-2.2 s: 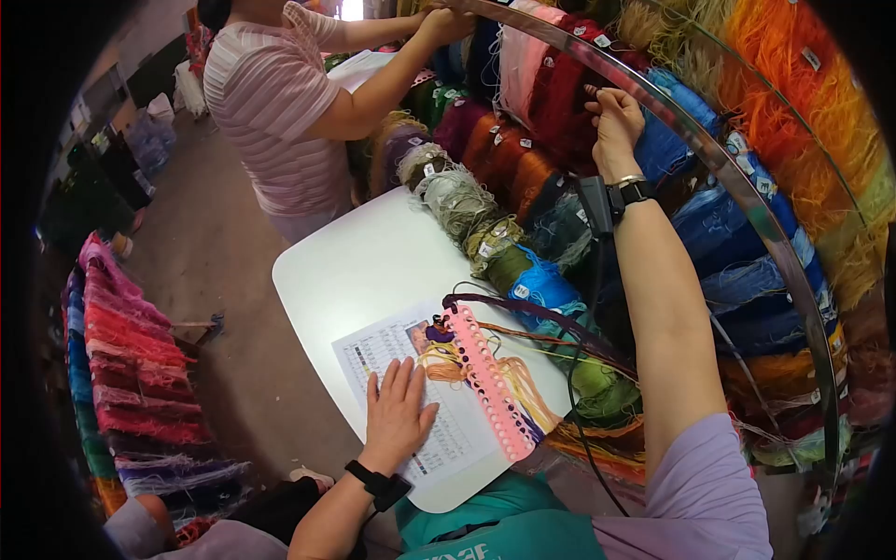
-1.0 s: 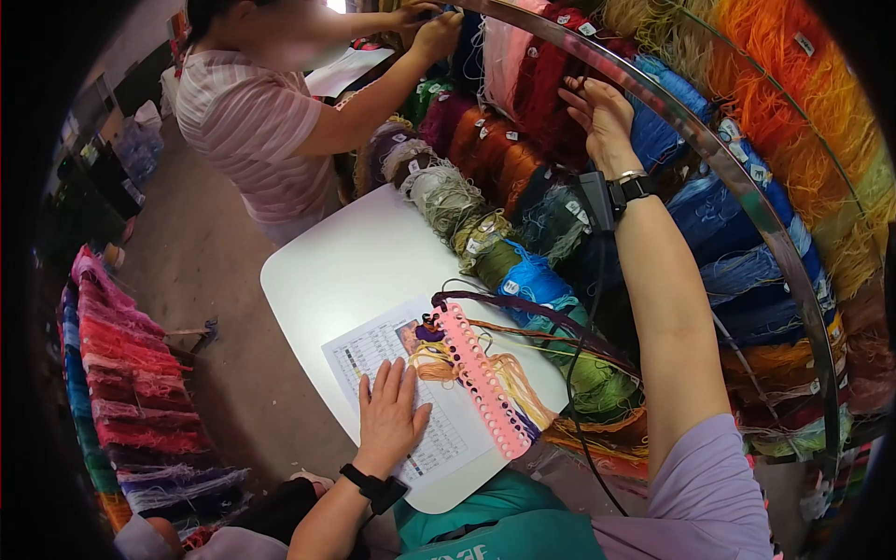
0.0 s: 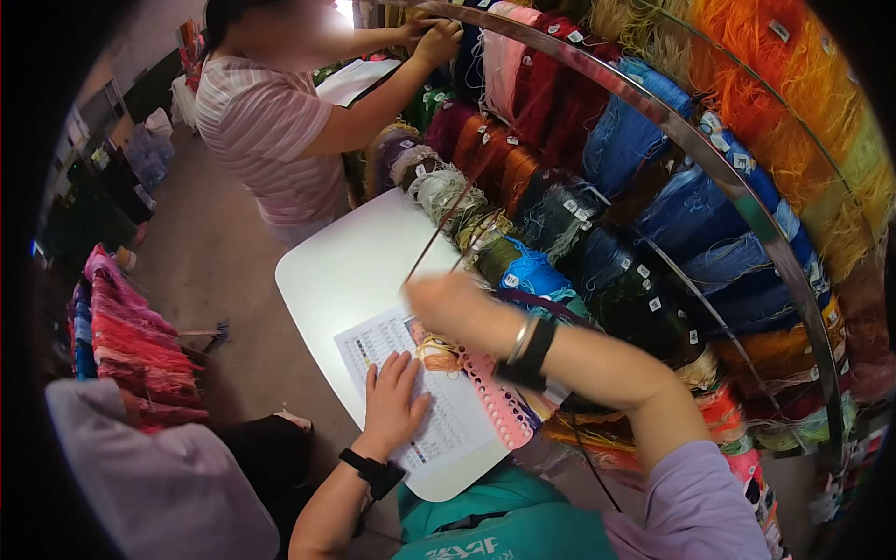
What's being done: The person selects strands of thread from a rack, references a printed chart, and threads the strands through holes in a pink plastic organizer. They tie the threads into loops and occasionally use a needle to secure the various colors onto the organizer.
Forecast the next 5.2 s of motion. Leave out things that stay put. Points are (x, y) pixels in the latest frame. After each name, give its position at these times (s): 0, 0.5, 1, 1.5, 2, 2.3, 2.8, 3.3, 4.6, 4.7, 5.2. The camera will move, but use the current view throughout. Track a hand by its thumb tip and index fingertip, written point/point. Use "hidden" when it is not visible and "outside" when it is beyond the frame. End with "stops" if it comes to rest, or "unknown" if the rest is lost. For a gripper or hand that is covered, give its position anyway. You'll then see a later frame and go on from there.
maroon thread strand: (451, 213) (378, 456) (404, 444) (405, 445) (401, 441) (400, 437) (412, 442) (376, 343) (470, 387) (485, 382) (522, 415)
left hand: (427, 397)/(414, 362) (336, 387)/(353, 405) (386, 404)/(409, 399) (354, 396)/(377, 364) (365, 388)/(387, 371) (365, 381)/(387, 366) (384, 392)/(375, 326) (351, 380)/(366, 383) (385, 316)/(408, 329) (379, 311)/(396, 326) (494, 395)/(487, 402)
right hand: (418, 306)/(417, 299) (366, 436)/(352, 439) (398, 384)/(373, 387) (430, 433)/(413, 411) (389, 392)/(387, 394) (393, 382)/(390, 387) (397, 378)/(393, 380) (794, 102)/(743, 69) (518, 396)/(501, 412) (569, 412)/(553, 432) (573, 466)/(575, 445)

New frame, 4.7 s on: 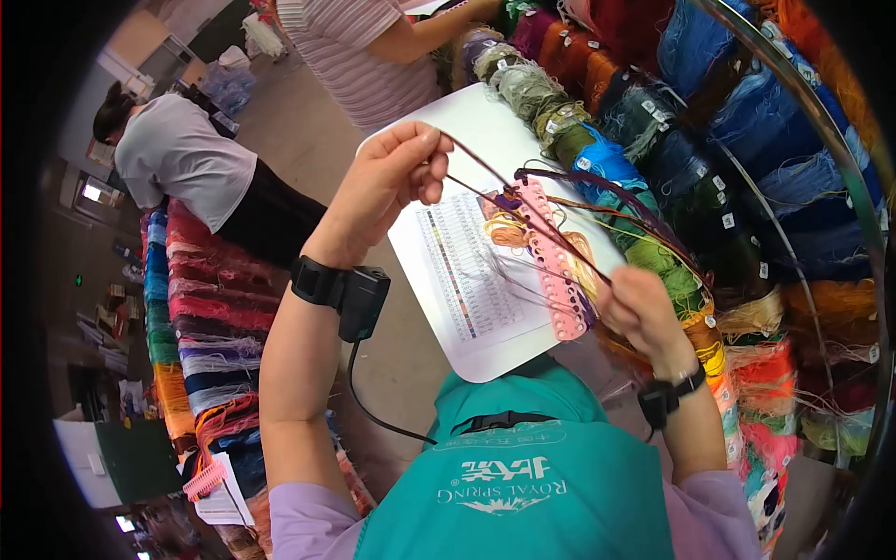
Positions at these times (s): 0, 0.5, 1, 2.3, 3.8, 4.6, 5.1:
maroon thread strand: (529, 216) (577, 300) (549, 272) (533, 243) (502, 244) (427, 199) (427, 199)
left hand: (431, 129)/(447, 147) (551, 271)/(544, 279) (537, 263)/(538, 272) (532, 241)/(536, 245) (476, 230)/(465, 241) (430, 259)/(433, 244) (438, 272)/(442, 250)
right hand: (618, 281)/(599, 303) (618, 373)/(625, 349) (537, 285)/(535, 255) (540, 240)/(542, 240) (539, 243)/(543, 238) (543, 272)/(554, 239) (543, 293)/(561, 246)

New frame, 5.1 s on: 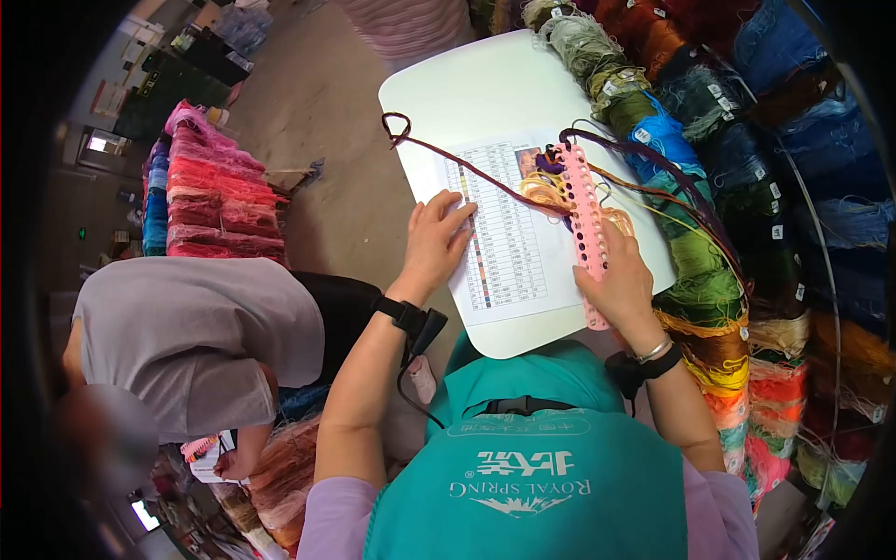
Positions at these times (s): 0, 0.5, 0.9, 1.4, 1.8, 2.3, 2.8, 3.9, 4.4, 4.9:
pink plastic thread organizer: (588, 235) (598, 195) (578, 211) (569, 218) stops
right hand: (582, 271)/(608, 223) (593, 221)/(618, 188) (568, 245)/(596, 204) (561, 250)/(588, 205) (561, 248)/(587, 210) (561, 251)/(587, 209) (623, 184)/(626, 172) (730, 0)/outside (750, 0)/(735, 2) (744, 1)/(738, 6)

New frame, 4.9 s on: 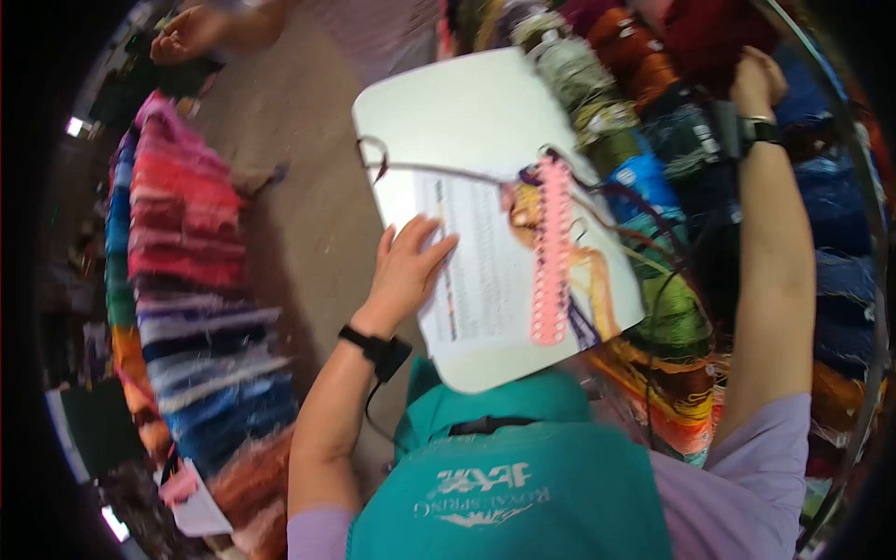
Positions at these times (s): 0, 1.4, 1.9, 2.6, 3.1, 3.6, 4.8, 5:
pink plastic thread organizer: (552, 251) (552, 251) (552, 251) (552, 251) (552, 251) (552, 251) (537, 277) (537, 279)
red thread strand: hidden hidden (768, 44) (747, 195) (649, 279) (510, 370) (535, 274) (536, 274)
printed paper chart: (476, 256) (476, 256) (460, 242) (455, 236) (461, 231) stops
left hand: (437, 260)/(452, 240) (424, 201)/(453, 193) (426, 181)/(451, 178) (421, 182)/(450, 181) (455, 189)/(467, 188) (490, 354)/(488, 349) (513, 273)/(520, 281) (521, 269)/(531, 276)
right hand: (748, 46)/(741, 51) (765, 59)/(763, 57) (764, 38)/(766, 43) (637, 344)/(634, 347) (474, 514)/(471, 511) (524, 396)/(520, 393) (552, 282)/(551, 282) (548, 280)/(547, 281)

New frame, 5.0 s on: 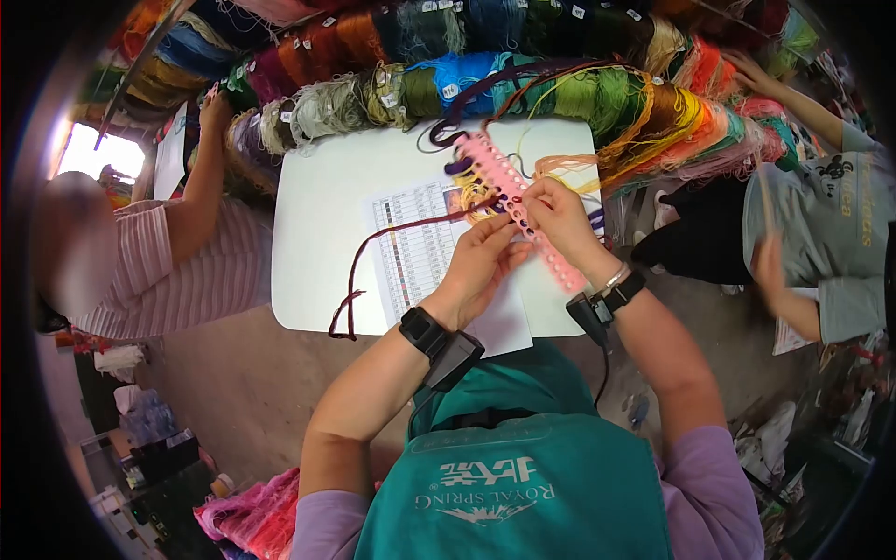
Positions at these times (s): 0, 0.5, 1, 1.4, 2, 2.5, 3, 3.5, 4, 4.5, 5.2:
pink plastic thread organizer: (521, 213) (529, 212) (529, 213) (524, 216) (527, 216) (511, 221) (510, 222) (502, 221) (494, 221) (443, 207) (424, 235)
red thread strand: (515, 213) (523, 203) (516, 202) (502, 210) (523, 209) (496, 224) (404, 205) (388, 184) (361, 180) stops
printed paper chart: (445, 266) (445, 266) (445, 266) (445, 266) (445, 266) (445, 266) (445, 266) (445, 266) (445, 266) (435, 264) (422, 260)
left hand: (506, 225)/(515, 218) (510, 210)/(520, 205) (510, 201)/(518, 206) (488, 200)/(492, 212) (518, 207)/(517, 209) (468, 228)/(465, 236) (323, 195)/(316, 211) (273, 169)/(283, 166) (389, 290)/(382, 248) (370, 278)/(366, 228) (347, 266)/(345, 224)
right hand: (525, 203)/(525, 205) (535, 203)/(535, 202) (521, 204)/(522, 205) (503, 210)/(520, 203) (515, 199)/(517, 195) (506, 211)/(514, 198) (511, 222)/(515, 203) (495, 232)/(507, 202) (506, 254)/(521, 212) (480, 236)/(504, 191) (434, 257)/(467, 220)

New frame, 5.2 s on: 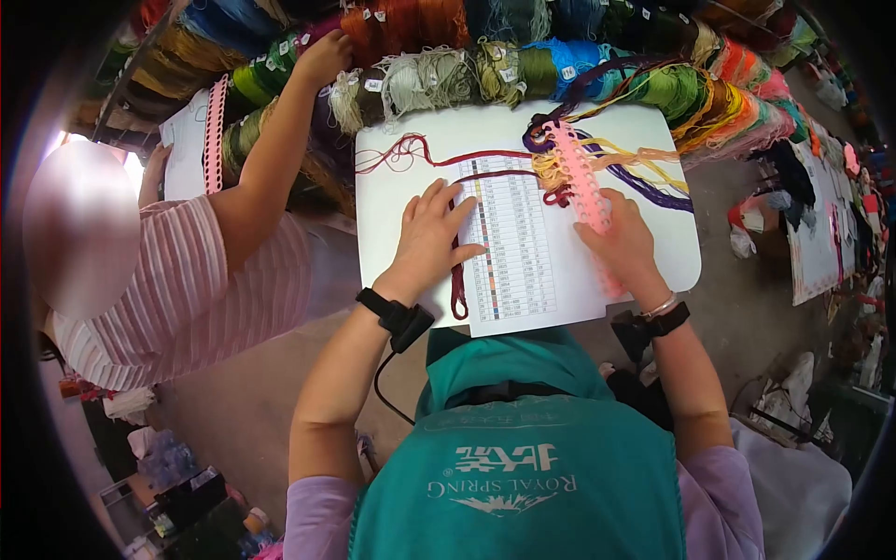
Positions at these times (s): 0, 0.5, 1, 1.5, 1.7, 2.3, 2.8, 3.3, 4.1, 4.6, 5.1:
pink plastic thread organizer: (588, 204) (590, 198) (588, 187) (538, 242) stops
navy thread strand: hidden hidden hidden hidden hidden hidden hidden hidden outside outside (424, 1)
printed paper chart: (529, 241) (509, 233) stops
left hand: (476, 248)/(475, 201) (477, 242)/(496, 217) (466, 238)/(487, 208) (452, 228)/(471, 197) (452, 229)/(469, 197) (447, 226)/(460, 194) stops
right hand: (581, 229)/(605, 193) (574, 228)/(594, 185) (573, 225)/(591, 186) (482, 24)/(478, 23) outside outside outside outside outside outside (581, 103)/(587, 98)

